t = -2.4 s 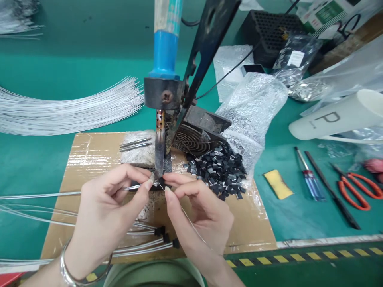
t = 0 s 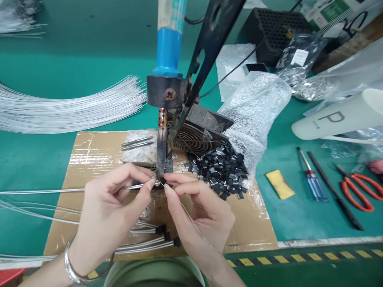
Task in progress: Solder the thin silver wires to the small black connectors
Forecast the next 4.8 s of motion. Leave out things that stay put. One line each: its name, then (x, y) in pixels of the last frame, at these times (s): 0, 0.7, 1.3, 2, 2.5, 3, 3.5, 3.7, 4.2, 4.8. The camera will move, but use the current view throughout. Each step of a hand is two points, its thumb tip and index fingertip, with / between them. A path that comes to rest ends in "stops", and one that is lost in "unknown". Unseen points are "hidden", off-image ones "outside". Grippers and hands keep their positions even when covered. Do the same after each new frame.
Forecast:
thin solder wire: (191, 222) (191, 221) (190, 222) (190, 223) (191, 223) (191, 223) (234, 211) (191, 229) (188, 241) (172, 222)
silver wire pair with black connector: (68, 190) (68, 190) (69, 189) (68, 189) (68, 190) (68, 190) (69, 197) (73, 197) (72, 199) (30, 212)
bunch of silver wires with black connectors: (136, 240) (136, 240) (136, 240) (136, 240) (136, 240) (136, 240) (136, 240) (136, 240) (128, 247) (39, 258)
left hand: (153, 183)/(155, 187) (155, 184)/(155, 189) (154, 185)/(154, 190) (155, 185)/(155, 191) (154, 184)/(154, 189) (153, 184)/(153, 190) (150, 191)/(149, 198) (149, 199)/(148, 203) (144, 246)/(141, 196) (133, 225)/(144, 219)
right hand: (169, 191)/(168, 198) (167, 191)/(165, 197) (167, 191)/(165, 196) (166, 191)/(164, 196) (166, 191)/(165, 197) (168, 192)/(166, 198) (243, 202)/(204, 202) (170, 243)/(175, 228) (170, 225)/(168, 223) (150, 228)/(154, 209)

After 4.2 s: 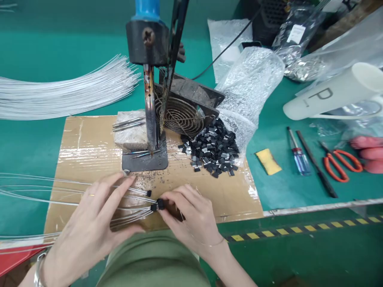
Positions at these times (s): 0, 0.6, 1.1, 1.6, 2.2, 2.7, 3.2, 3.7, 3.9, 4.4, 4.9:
thin solder wire: (181, 214) (166, 199) (168, 200) (241, 192) (228, 183) (205, 191) (179, 199) (179, 203) (179, 202) (205, 178) (180, 191)
silver wire pair with black connector: (65, 181) (23, 195) (31, 186) hidden hidden hidden hidden hidden hidden hidden hidden
bunch of silver wires with black connectors: (123, 218) (36, 227) (25, 206) (59, 209) stops
pair of thin silver wires: hidden hidden hidden hidden (54, 79) outside (26, 176) (33, 177) (41, 176) (57, 177) (62, 178)
left hand: (141, 222)/(136, 178) (129, 204)/(140, 199) (115, 195)/(126, 186) (85, 128)/(86, 127) (56, 82)/(58, 84) (96, 183)/(90, 194) (115, 196)/(113, 204) (139, 206)/(145, 196) (146, 199)/(146, 210) (148, 182)/(143, 195) (148, 184)/(146, 192)
right hand: (164, 202)/(162, 201) (145, 205)/(148, 188) (157, 195)/(151, 192) (241, 184)/(234, 202) (240, 173)/(221, 188) (207, 181)/(195, 197) (151, 199)/(159, 212) (151, 200)/(156, 214) (150, 199)/(155, 213) (219, 165)/(184, 180) (158, 182)/(147, 187)

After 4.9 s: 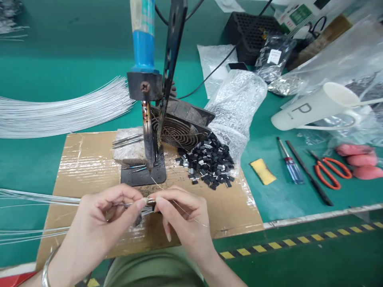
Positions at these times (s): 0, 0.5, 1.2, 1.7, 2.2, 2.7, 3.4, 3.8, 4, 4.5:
left hand: (147, 200)/(145, 209) (148, 201)/(146, 209) (147, 202)/(145, 211) (144, 200)/(142, 208) (144, 200)/(142, 206) (143, 200)/(141, 204) (143, 195)/(145, 202) (143, 196)/(143, 201) (142, 198)/(141, 203) (141, 201)/(140, 206)
right hand: (158, 199)/(147, 204) (154, 201)/(150, 203) (156, 199)/(151, 205) (157, 196)/(150, 203) (157, 196)/(151, 205) (158, 195)/(153, 202) (161, 193)/(149, 192) (154, 197)/(148, 198) (154, 198)/(149, 201) (154, 197)/(154, 203)

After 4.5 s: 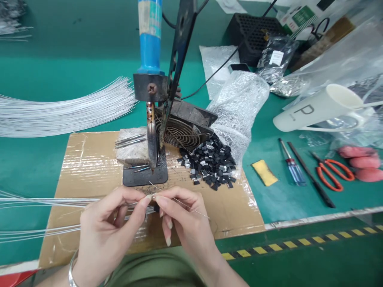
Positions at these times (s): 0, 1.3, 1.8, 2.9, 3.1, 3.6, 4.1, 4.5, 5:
thin solder wire: (180, 203) (218, 213) (221, 214) (193, 197) (192, 197) (189, 197) (188, 198) (183, 197) (187, 209)
small black connector: hidden (196, 181) (199, 183) (163, 188) (161, 188) (158, 188) (157, 187) (158, 185) (159, 177)
left hand: (144, 200)/(142, 206) (146, 196)/(145, 195) (144, 194)/(144, 196) (143, 193)/(142, 195) (147, 194)/(147, 195) (147, 195)/(149, 199) (149, 194)/(151, 199) (150, 188)/(150, 194) (148, 182)/(151, 186)
right hand: (157, 197)/(156, 203) (198, 180)/(202, 180) (202, 184)/(201, 186) (166, 185)/(162, 185) (163, 185)/(159, 185) (159, 187)/(157, 186) (159, 188)/(156, 187) (179, 191)/(177, 166) (169, 191)/(174, 203)

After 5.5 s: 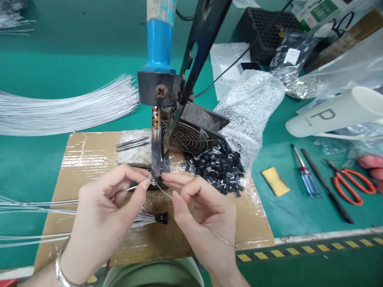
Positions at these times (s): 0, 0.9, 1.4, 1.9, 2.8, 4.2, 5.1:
right hand: (170, 198)/(180, 213) (170, 197)/(179, 212) (170, 194)/(179, 211) (169, 196)/(177, 212) (170, 196)/(176, 212) (168, 196)/(173, 213) (169, 197)/(173, 215)

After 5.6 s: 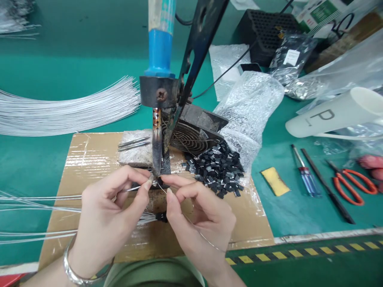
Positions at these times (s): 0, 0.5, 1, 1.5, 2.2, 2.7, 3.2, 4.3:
thin solder wire: (191, 222) (190, 223) (190, 223) (190, 224) (190, 224) (190, 225) (251, 201) (245, 200)
pair of thin silver wires: (66, 197) (67, 196) (67, 196) (67, 196) (67, 196) (67, 197) (69, 205) (78, 203)
small black connector: (160, 183) (160, 182) (160, 182) (160, 182) (160, 183) (160, 184) (159, 200) (157, 211)
left hand: (150, 186)/(150, 190) (149, 186)/(148, 190) (149, 188)/(149, 191) (150, 187)/(149, 191) (150, 187)/(151, 192) (150, 187)/(150, 191) (147, 199)/(147, 207) (79, 115)/(84, 118)
right hand: (169, 194)/(170, 209) (168, 195)/(169, 210) (168, 196)/(169, 209) (168, 196)/(167, 208) (167, 194)/(166, 206) (167, 195)/(166, 207) (270, 188)/(232, 183) (255, 187)/(226, 190)

